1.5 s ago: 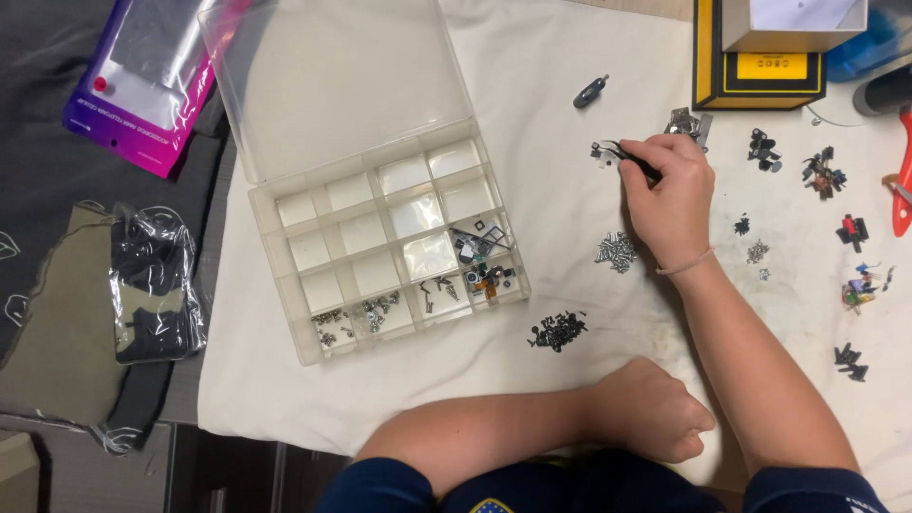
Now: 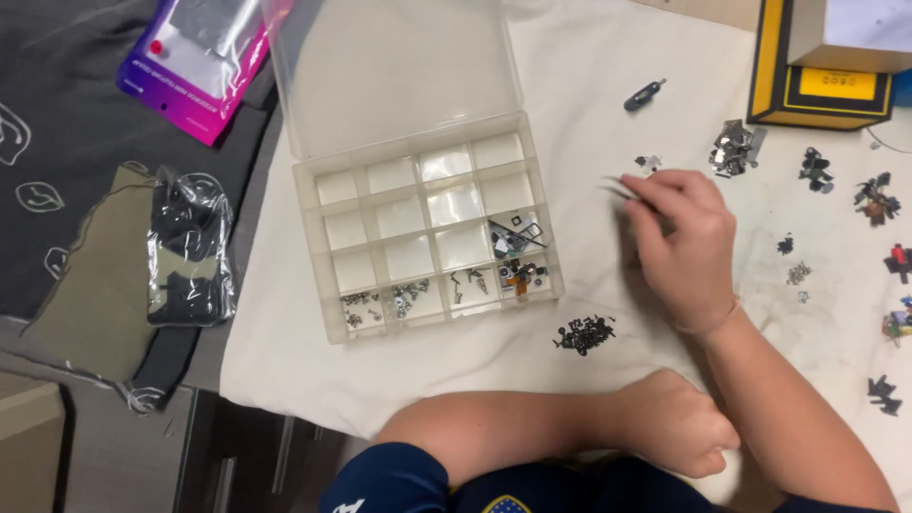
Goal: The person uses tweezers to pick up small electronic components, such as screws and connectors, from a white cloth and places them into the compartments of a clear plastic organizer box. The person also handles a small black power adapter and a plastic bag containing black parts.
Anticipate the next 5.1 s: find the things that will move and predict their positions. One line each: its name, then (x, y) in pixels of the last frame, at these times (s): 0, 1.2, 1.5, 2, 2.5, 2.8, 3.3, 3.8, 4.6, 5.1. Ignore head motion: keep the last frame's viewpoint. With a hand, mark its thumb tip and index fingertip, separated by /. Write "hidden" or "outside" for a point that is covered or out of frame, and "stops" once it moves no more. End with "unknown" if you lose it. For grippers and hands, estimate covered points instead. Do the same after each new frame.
black curved tweezers: (641, 201) (647, 200) (580, 227) (674, 176) (689, 174) (617, 219) (686, 177) (681, 177) (571, 229) (707, 182)
tiny dark square frame component: (640, 161) (595, 185) (530, 231) hidden hidden hidden hidden hidden hidden hidden
tiny dark metal bracket: hidden (637, 159) (637, 159) (637, 159) (656, 150) (562, 208) hidden hidden hidden hidden
left hand: (709, 449)/(704, 450) (713, 451)/(704, 452) (716, 447)/(715, 443) (705, 448)/(688, 446) (703, 445)/(684, 440) (714, 454)/(710, 453) (710, 450)/(697, 449) (707, 449)/(690, 447) (712, 450)/(701, 449) (704, 448)/(688, 444)
right hand: (634, 198)/(627, 179) (629, 195)/(622, 186) (573, 230)/(558, 216) (667, 179)/(661, 163) (675, 173)/(672, 164) (596, 216)/(587, 210) (678, 175)/(673, 162) (673, 174)/(663, 163) (563, 228)/(547, 221) (693, 183)/(692, 162)

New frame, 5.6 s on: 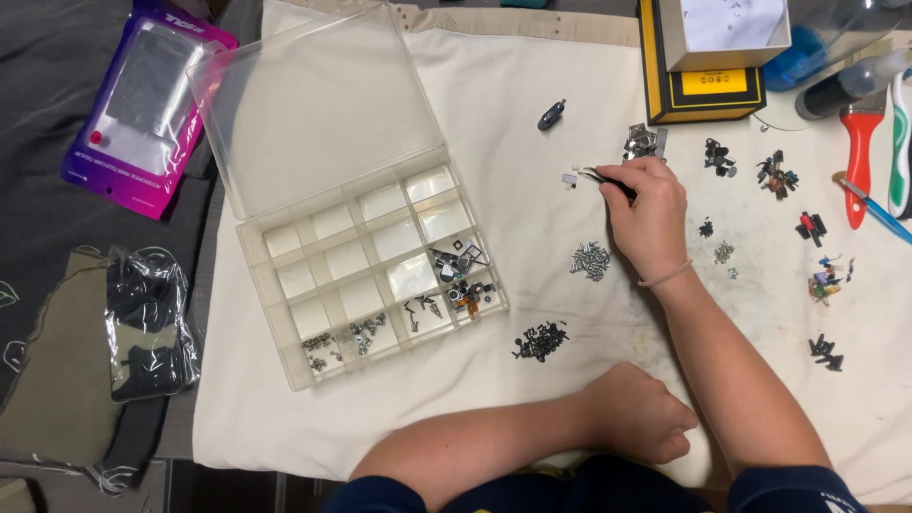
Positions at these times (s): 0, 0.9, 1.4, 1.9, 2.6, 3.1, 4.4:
black curved tweezers: (614, 184) (590, 193) (610, 181) (608, 179) (572, 215) (617, 199) (511, 253)
left hand: (673, 431)/(658, 430) (683, 432)/(673, 433) (676, 435)/(660, 436) (675, 437)/(661, 433) (684, 437)/(673, 439) (679, 436)/(662, 436) (694, 439)/(693, 435)
right hand: (608, 183)/(599, 170) (577, 188)/(572, 171) (607, 179)/(598, 165) (603, 176)/(595, 166) (555, 212)/(548, 196) (609, 201)/(601, 184) (514, 247)/(492, 243)

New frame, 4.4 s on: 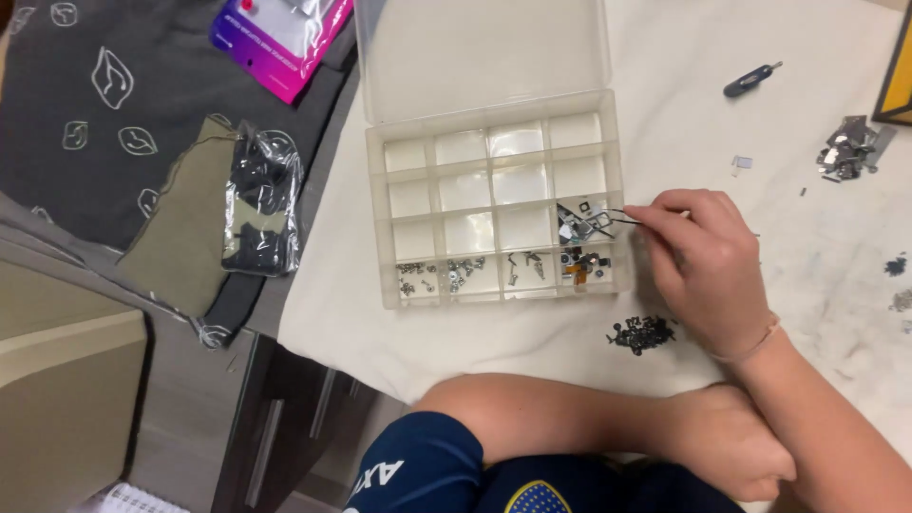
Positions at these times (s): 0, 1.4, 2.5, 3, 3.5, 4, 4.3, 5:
black curved tweezers: (650, 225) (808, 189) (774, 172) (771, 175) (712, 200) (776, 170) (760, 170) (647, 223)
small pale square component: (742, 161) (742, 161) (742, 161) (742, 161) (742, 161) (742, 161) (722, 148) (598, 220)
left hand: (775, 477)/(773, 473) (757, 466)/(735, 457) (756, 469)/(737, 463) (754, 466)/(734, 461) (764, 474)/(770, 476) (759, 469)/(742, 467) (760, 470)/(739, 465) (778, 477)/(775, 476)
right hand: (654, 220)/(630, 209) (794, 182)/(789, 167) (764, 171)/(753, 156) (765, 178)/(754, 159) (690, 195)/(681, 182) (771, 173)/(762, 152) (755, 173)/(743, 152) (646, 223)/(627, 208)

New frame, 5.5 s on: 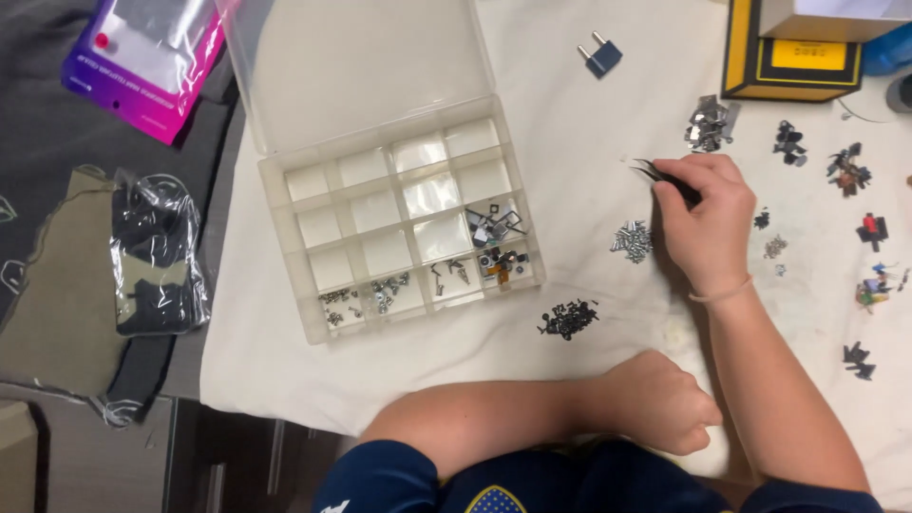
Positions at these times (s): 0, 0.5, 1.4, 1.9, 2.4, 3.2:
black curved tweezers: (670, 180) (658, 174) (651, 75) (629, 61) (627, 48) (610, 127)
black two-pin power adapter: (603, 58) (603, 58) (603, 58) (595, 65) (594, 69) (554, 148)
right hand: (665, 180)/(659, 163) (653, 176)/(645, 159) (635, 81)/(639, 52) (583, 80)/(614, 46) (627, 54)/(622, 76) (594, 132)/(582, 121)

